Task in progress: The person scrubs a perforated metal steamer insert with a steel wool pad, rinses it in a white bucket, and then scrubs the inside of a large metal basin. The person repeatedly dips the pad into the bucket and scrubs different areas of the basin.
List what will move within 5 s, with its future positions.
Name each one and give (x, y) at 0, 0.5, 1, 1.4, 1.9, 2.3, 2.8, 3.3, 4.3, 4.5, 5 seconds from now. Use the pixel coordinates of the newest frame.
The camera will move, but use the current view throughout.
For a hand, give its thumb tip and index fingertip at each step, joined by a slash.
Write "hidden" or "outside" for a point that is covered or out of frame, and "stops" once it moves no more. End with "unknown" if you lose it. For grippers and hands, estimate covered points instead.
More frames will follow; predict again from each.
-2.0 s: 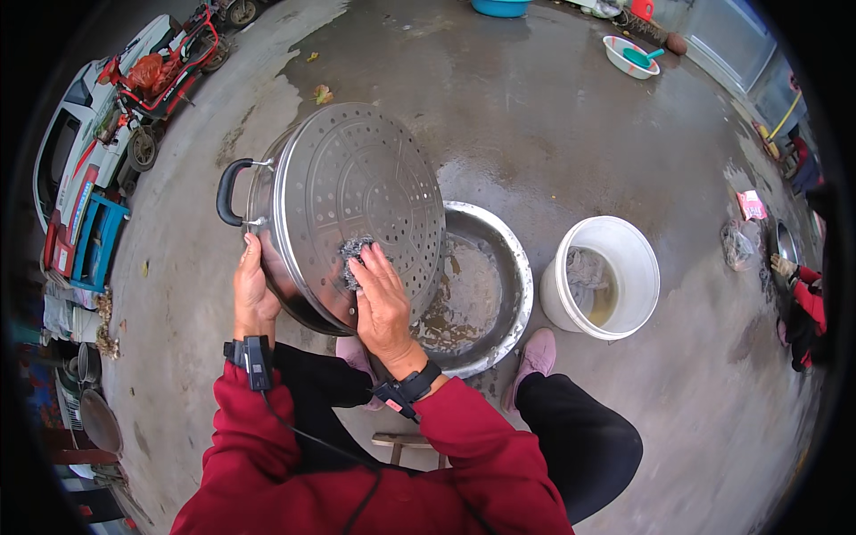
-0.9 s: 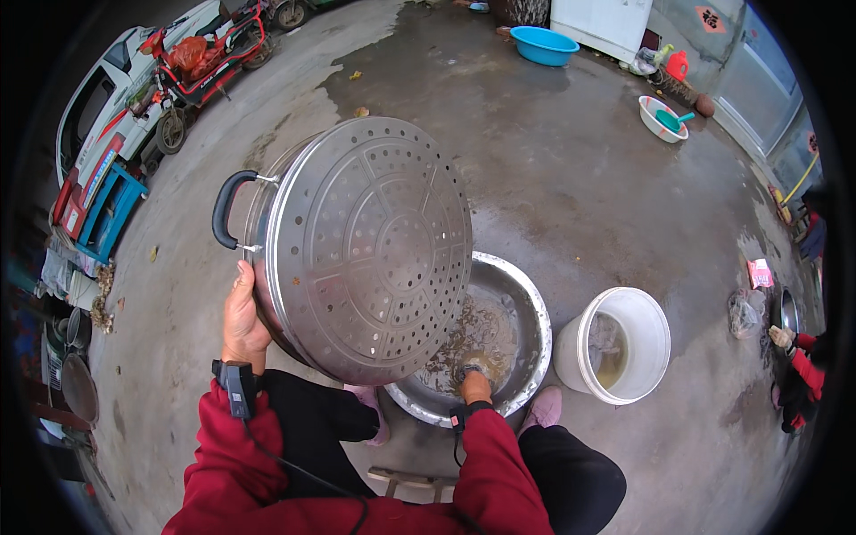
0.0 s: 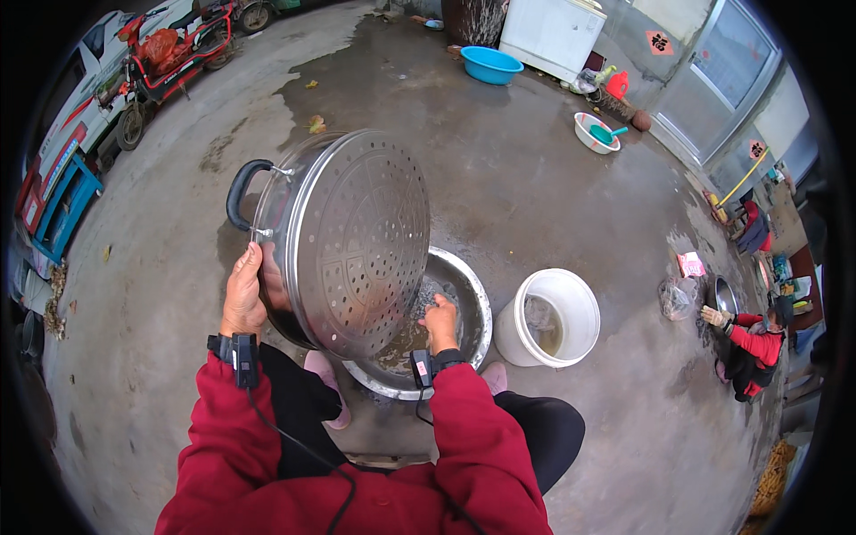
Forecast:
perforated metal steamer insert: (345, 243) (338, 248) (324, 249) (353, 251) (384, 263) (399, 280) (404, 278) (406, 282) (383, 283) (386, 283) (364, 279)
steel wool pad: (432, 302) (404, 291) (369, 296) (423, 327) (435, 347) stops
left hand: (251, 243)/(272, 244) (253, 254)/(275, 249) (255, 249)/(272, 253) (268, 248)/(286, 251) (359, 284)/(361, 277) (363, 300)/(366, 295) (353, 298)/(340, 304) (356, 302)/(341, 308) (321, 262)/(324, 276) (323, 264)/(329, 276) (295, 236)/(301, 246)
right hand: (426, 311)/(431, 296) (414, 308)/(411, 279) (383, 324)/(377, 289) (418, 333)/(430, 319) (450, 270)/(446, 259) (560, 290)/(565, 285) (546, 341)/(539, 312) (514, 352)/(516, 340) (530, 351)/(520, 336) (527, 349)/(521, 337) (527, 340)/(528, 337)

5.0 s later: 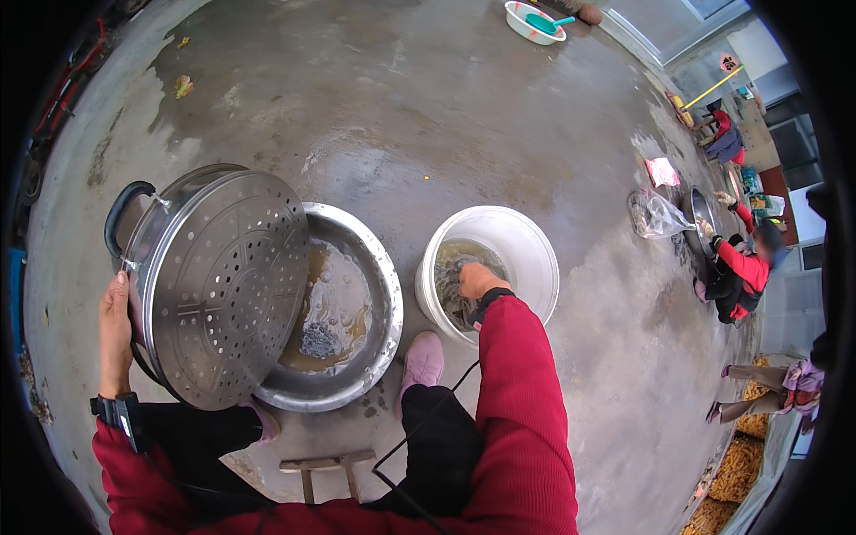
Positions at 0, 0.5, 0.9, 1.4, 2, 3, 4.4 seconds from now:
perforated metal steamer insert: (218, 285) (250, 287) (270, 287) (274, 284) (278, 282) (277, 287) (276, 295)
gray cloth rag: (460, 282) (495, 280) (452, 313) (441, 305) (436, 335) (501, 367) (518, 373)
left hand: (122, 274)/(135, 281) (155, 254)/(168, 261) (169, 247)/(182, 265) (176, 240)/(193, 257) (181, 240)/(194, 253) (188, 257)/(185, 273) (211, 233)/(188, 222)
right hand: (464, 288)/(466, 283) (531, 258)/(531, 254) (480, 288)/(466, 280) (442, 319)/(449, 304) (458, 323)/(465, 323) (549, 288)/(554, 256) (537, 288)/(540, 256)

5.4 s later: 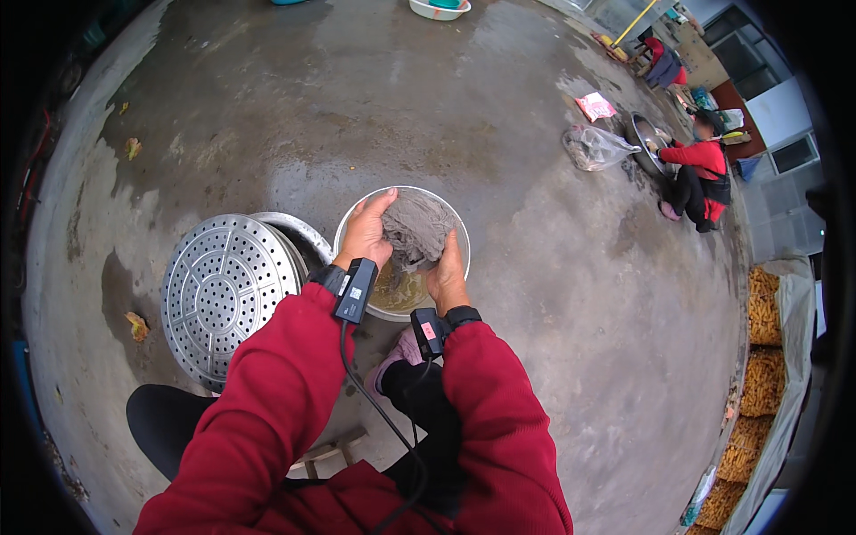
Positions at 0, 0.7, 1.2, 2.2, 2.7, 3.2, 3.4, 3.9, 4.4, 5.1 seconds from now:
gray cloth rag: (416, 227) (398, 227) (400, 209) (401, 248) (384, 254) (376, 267) (396, 247) (435, 264) (475, 43) (429, 46)
left hand: (389, 190)/(391, 189) (360, 171)/(387, 189) (339, 203)/(353, 210) (377, 211)/(393, 213) (368, 224)/(384, 223) (368, 220)/(385, 234) (369, 223)/(377, 237) (310, 249)/(326, 253) (250, 283)/(264, 282) (160, 311)/(161, 296)
right hand: (453, 221)/(427, 218) (424, 214)/(408, 207) (436, 194)/(409, 188) (434, 216)/(405, 215) (410, 222)/(409, 226) (423, 242)/(408, 253) (441, 225)/(419, 233) (467, 225)/(446, 245) (517, 65)/(523, 83) (358, 213)/(365, 200)

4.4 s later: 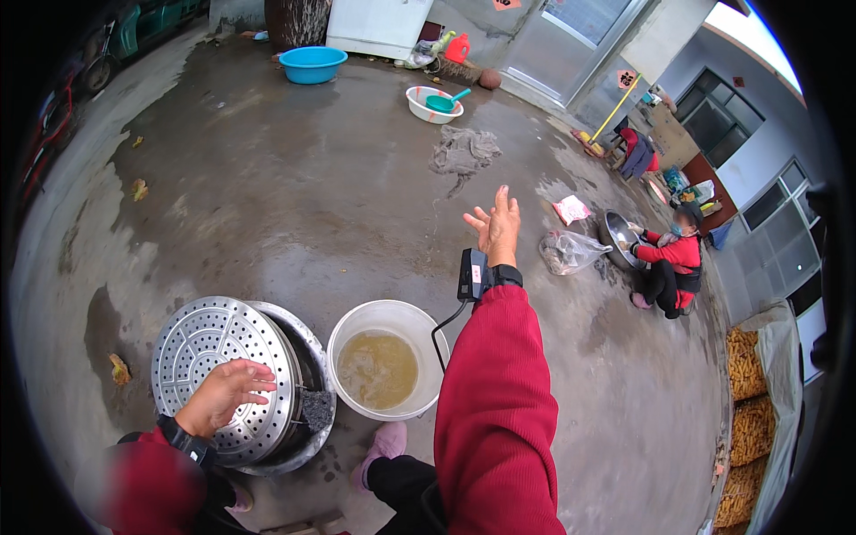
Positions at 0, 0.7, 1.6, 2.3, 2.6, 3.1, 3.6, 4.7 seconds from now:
perforated metal steamer insert: (225, 374) (225, 374) (240, 376) (198, 385) (197, 375) (199, 379) (203, 378) (206, 376)
steel wool pad: (317, 408) (317, 408) (321, 393) (304, 393) (295, 393) (202, 370) (248, 376) (248, 386)
gray cloth rag: (464, 154) (427, 154) stops
left hand: (253, 372)/(265, 373) (152, 369)/(154, 354) (175, 405)/(189, 414) (140, 374)/(149, 381) (140, 369)/(150, 374) (135, 362)/(144, 368) (133, 361)/(141, 367) (127, 357)/(136, 364)
right hand: (501, 191)/(505, 204) (351, 322)/(358, 309) (325, 411)/(323, 397) (307, 398)/(306, 387) (298, 405)/(296, 394) (211, 383)/(215, 361) (252, 386)/(251, 370) (250, 387)/(249, 374)

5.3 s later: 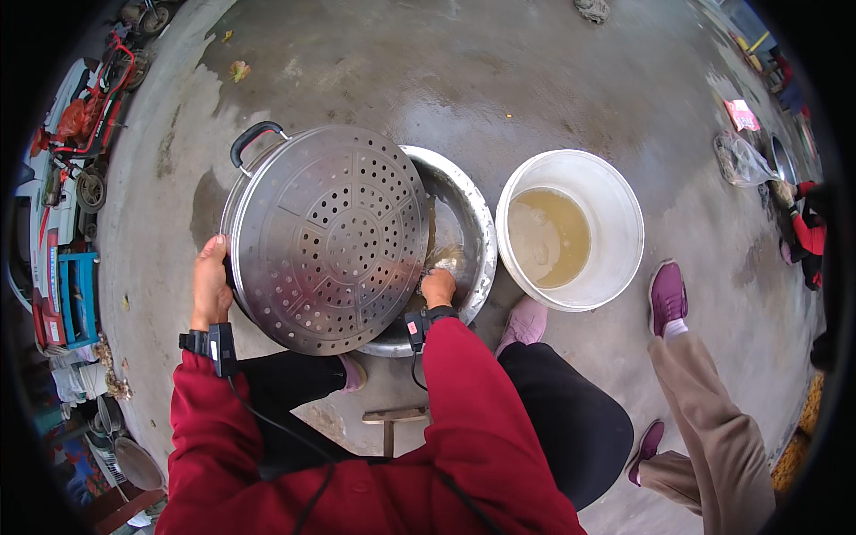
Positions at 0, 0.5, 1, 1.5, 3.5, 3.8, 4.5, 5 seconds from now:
perforated metal steamer insert: (326, 239) (327, 240) (329, 239) (331, 239) (211, 198) (233, 197) (228, 186) (227, 186)
steel wool pad: (431, 274) (324, 232) (440, 244) (426, 221) (354, 258) (168, 328) (431, 196) (294, 262)
left hand: (223, 235)/(233, 242) (225, 233)/(236, 237) (226, 233)/(237, 235) (229, 232)/(237, 228) (141, 286)/(150, 274) (145, 282)/(155, 263) (151, 276)/(164, 254) (147, 278)/(159, 254)
right hand: (428, 278)/(432, 274) (329, 251)/(335, 232) (432, 258)/(442, 249) (423, 235)/(434, 217) (358, 270)/(346, 231) (201, 336)/(161, 328) (440, 211)/(445, 175) (331, 266)/(284, 253)

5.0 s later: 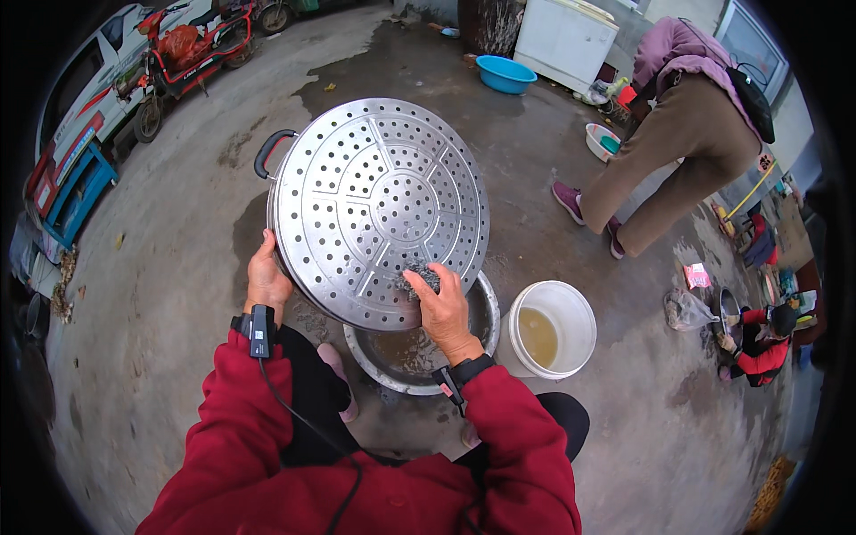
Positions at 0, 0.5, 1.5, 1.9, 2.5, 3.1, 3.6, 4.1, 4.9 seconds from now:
perforated metal steamer insert: (380, 214) (392, 227) (401, 247) (377, 246) (383, 239) (409, 262) (392, 228) (366, 235) (337, 244)
steel wool pad: (419, 280) (492, 269) (484, 291) (373, 206) (386, 260) (515, 225) (448, 342) (398, 278) (411, 315)
left hand: (266, 227)/(288, 219) (279, 225)/(297, 226) (316, 235)/(325, 239) (344, 240)/(350, 247) (341, 234)/(351, 242) (331, 253)/(338, 273) (315, 227)/(324, 232) (322, 226)/(333, 227) (293, 230)/(306, 237)
right hand: (436, 293)/(422, 270) (493, 275)/(504, 251) (483, 293)/(492, 273) (389, 220)/(375, 201) (398, 286)/(384, 267) (515, 230)/(514, 222) (447, 336)/(445, 335) (406, 291)/(414, 271) (409, 324)/(407, 307)

